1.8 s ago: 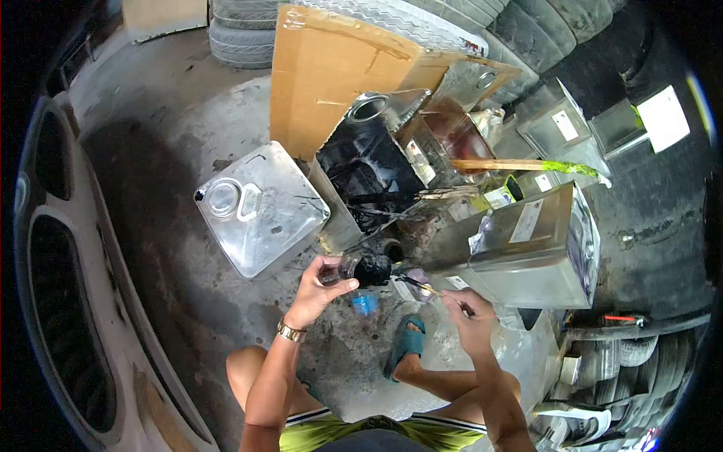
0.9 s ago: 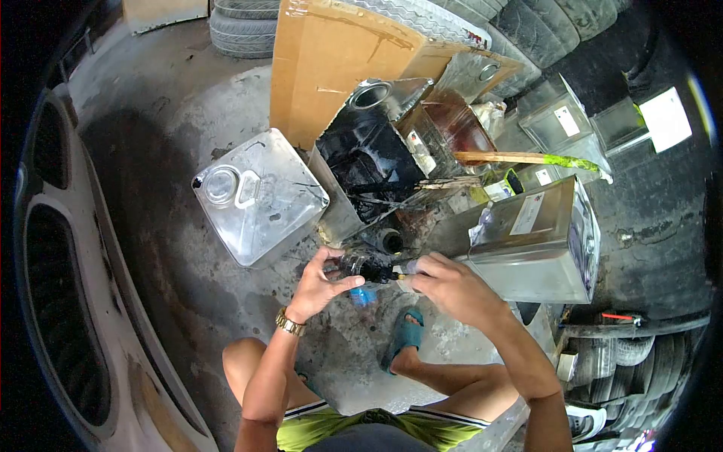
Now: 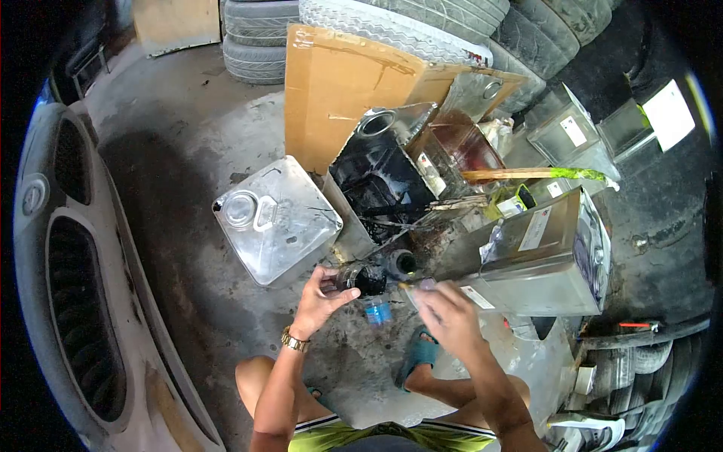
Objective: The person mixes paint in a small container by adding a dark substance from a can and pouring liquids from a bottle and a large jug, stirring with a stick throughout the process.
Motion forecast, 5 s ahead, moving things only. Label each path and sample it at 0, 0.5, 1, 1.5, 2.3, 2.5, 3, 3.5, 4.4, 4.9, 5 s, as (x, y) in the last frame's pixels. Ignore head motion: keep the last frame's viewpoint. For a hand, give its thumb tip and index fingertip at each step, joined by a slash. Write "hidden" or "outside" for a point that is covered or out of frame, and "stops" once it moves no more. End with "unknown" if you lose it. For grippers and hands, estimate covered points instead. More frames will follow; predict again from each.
clear plastic cup of black paint: (359, 279) (353, 282) (359, 282) (359, 281) (366, 282) (366, 281) (369, 281) (370, 283) (369, 284) (374, 289) (374, 288)
small wooden stirring stick: (407, 287) (373, 281) (377, 276) (378, 282) (381, 293) (382, 272) (379, 293) (391, 296) (379, 294) (393, 281) (388, 296)
left hand: (358, 291)/(341, 272) (355, 293)/(340, 274) (362, 292)/(346, 271) (364, 291)/(349, 270) (367, 292)/(354, 272) (364, 293)/(352, 273) (365, 293)/(352, 274) (367, 293)/(351, 273) (372, 295)/(357, 275) stops
right hand: (419, 297)/(419, 288) (383, 292)/(377, 285) (385, 285)/(384, 279) (381, 284)/(380, 280) (393, 287)/(393, 284) (389, 280)/(386, 276) (387, 293)/(384, 287) (409, 301)/(406, 293) (389, 294)/(387, 289) (401, 290)/(400, 285) (397, 296)/(394, 291)

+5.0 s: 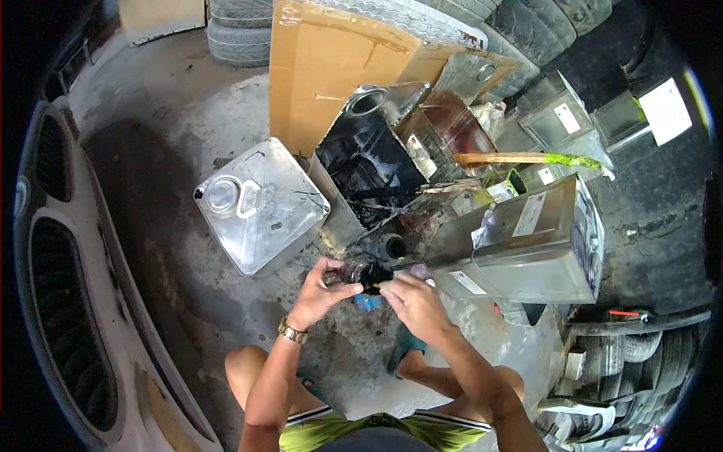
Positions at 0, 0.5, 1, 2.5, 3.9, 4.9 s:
clear plastic cup of black paint: (365, 276) (361, 271) (359, 267) (359, 265) (349, 257) (353, 254)
small wooden stirring stick: (380, 285) (402, 271) (414, 275) (432, 281) (373, 255) (417, 255)
left hand: (360, 285)/(346, 262) (354, 281)/(341, 262) (351, 277)/(340, 259) (349, 278)/(336, 254) (359, 276)/(322, 236) (353, 272)/(314, 234)
right hand: (389, 285)/(386, 279) (420, 270)/(416, 266) (438, 271)/(436, 273) (456, 295)/(455, 288) (384, 264)/(386, 259) (452, 260)/(447, 255)

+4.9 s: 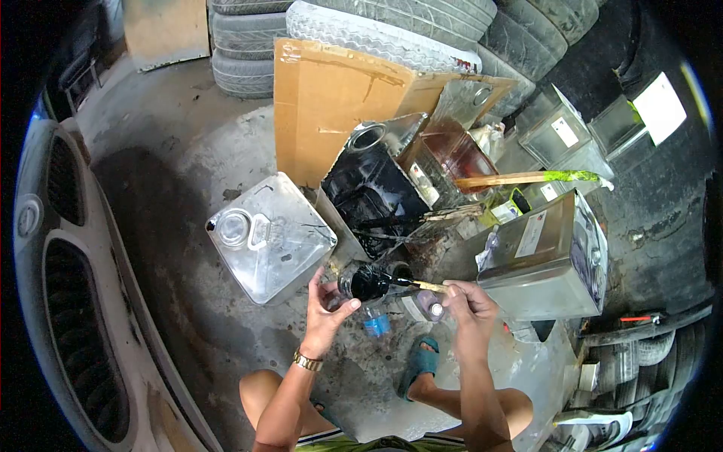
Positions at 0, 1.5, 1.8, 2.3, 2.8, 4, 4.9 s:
clear plastic cup of black paint: (359, 284) (406, 286) (564, 268) hidden hidden hidden hidden
small wooden stirring stick: (419, 284) (424, 319) (522, 401) outside hidden hidden hidden
left hand: (359, 301)/(322, 266) (413, 318)/(361, 270) (598, 319)/(527, 242) unknown
right hand: (452, 287)/(447, 282) (526, 367)/(524, 341) (611, 390)/(612, 396) unknown

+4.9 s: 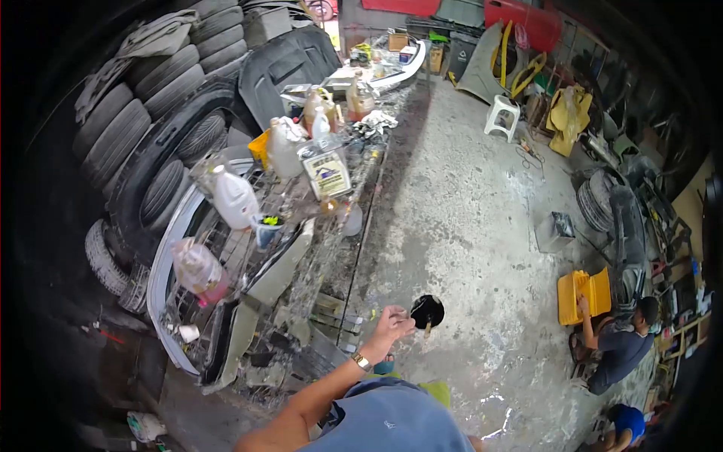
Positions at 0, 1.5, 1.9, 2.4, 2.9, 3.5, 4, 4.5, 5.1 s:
clear plastic cup of black paint: (425, 313) (403, 126) (380, 133) (389, 116) (385, 97) (377, 106) (373, 102) (381, 94) (381, 98)
small wooden stirring stick: (428, 327) (412, 130) (390, 134) (398, 118) (393, 97) (386, 106) (382, 103) (388, 92) (390, 96)
clear jug of amber liquid with a rag in its handle: (360, 99) (360, 99) (360, 99) (360, 99) (360, 99) (360, 99) (360, 99) (360, 99) (367, 75)
left hand: (408, 320)/(403, 308) (404, 129)/(394, 133) (387, 135)/(380, 140) (395, 116)/(389, 120) (393, 99)/(383, 102) (381, 107)/(372, 113) (377, 101)/(369, 107) (388, 94)/(380, 99) (388, 98)/(380, 104)
right hand: (460, 433)/(458, 437) (473, 166)/(474, 168) (406, 116)/(405, 118) (398, 105)/(399, 108) (399, 104)/(399, 106) (407, 103)/(407, 105) (389, 81)/(389, 83) (364, 82)/(363, 83) (365, 50)/(362, 53)

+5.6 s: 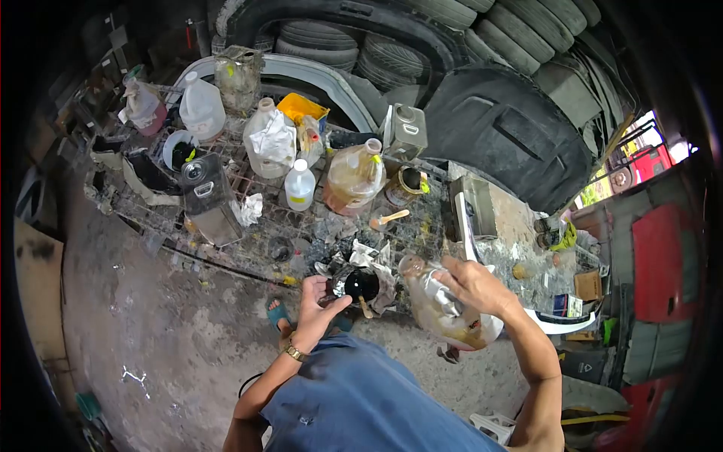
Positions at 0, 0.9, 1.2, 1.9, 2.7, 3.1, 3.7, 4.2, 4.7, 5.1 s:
clear plastic cup of black paint: (357, 284) (332, 290) (322, 291) (313, 288) (324, 289) (346, 300) (348, 311) (368, 306) (377, 309) (375, 306)
small wooden stirring stick: (364, 304) (339, 309) (327, 311) (321, 306) (330, 307) (352, 318) (353, 329) (372, 323) (379, 324) (379, 323)
clear jug of amber liquid with a rag in its handle: (450, 305) (451, 263) (467, 215) (472, 195) (463, 243) (455, 266) (435, 243) (433, 253) stops
left hand: (349, 296)/(327, 277) (323, 302)/(304, 282) (313, 304)/(300, 285) (302, 299)/(291, 285) (313, 299)/(295, 281) (336, 312)/(319, 294) (342, 324)/(325, 308) (363, 318)/(347, 301) (372, 318)/(358, 301) (367, 318)/(352, 301)
right hand: (439, 272)/(448, 271) (484, 224)/(482, 235) (521, 188)/(511, 194) (525, 165)/(515, 170) (508, 219)/(502, 219) (494, 243)/(489, 241) (468, 234)/(464, 227) (475, 255)/(464, 258) (473, 263)/(465, 262) (452, 255)/(459, 249)

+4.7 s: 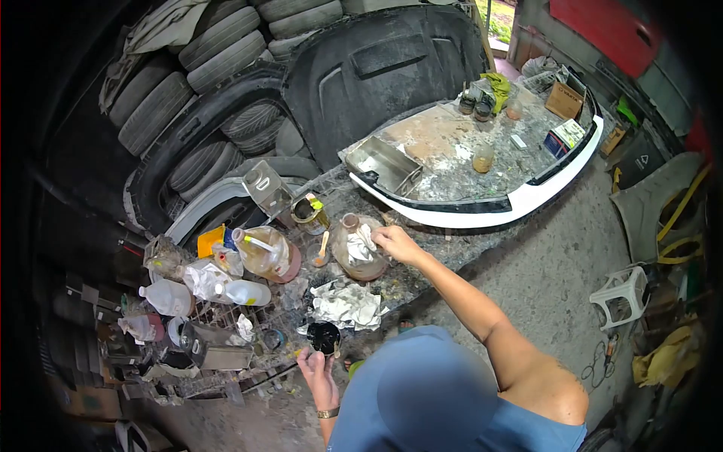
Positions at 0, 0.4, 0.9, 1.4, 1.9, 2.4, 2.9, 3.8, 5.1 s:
clear plastic cup of black paint: (323, 340) (321, 339) (309, 330) (328, 317) (327, 321) (330, 322) (329, 321) (334, 312) (291, 323)
small wooden stirring stick: (336, 349) (336, 349) (324, 340) (342, 327) (344, 328) (347, 329) (348, 329) (350, 322) (307, 330)
clear jug of amber liquid with a rag in its handle: (360, 247) (352, 250) (346, 268) (371, 310) (370, 311) (367, 313) (364, 313) (371, 306) (343, 235)
left hand: (318, 352)/(307, 345) (316, 354)/(305, 348) (307, 344)/(292, 337) (326, 328)/(307, 322) (328, 329)/(311, 324) (330, 328)/(313, 321) (331, 328)/(314, 321) (331, 322)/(319, 315) (289, 338)/(276, 332)
right hand: (371, 235)/(372, 237) (350, 246)/(357, 233) (313, 242)/(333, 232) (333, 306)/(350, 288) (330, 312)/(345, 293) (327, 314)/(340, 294) (326, 313)/(337, 292) (337, 304)/(350, 286) (354, 215)/(357, 211)

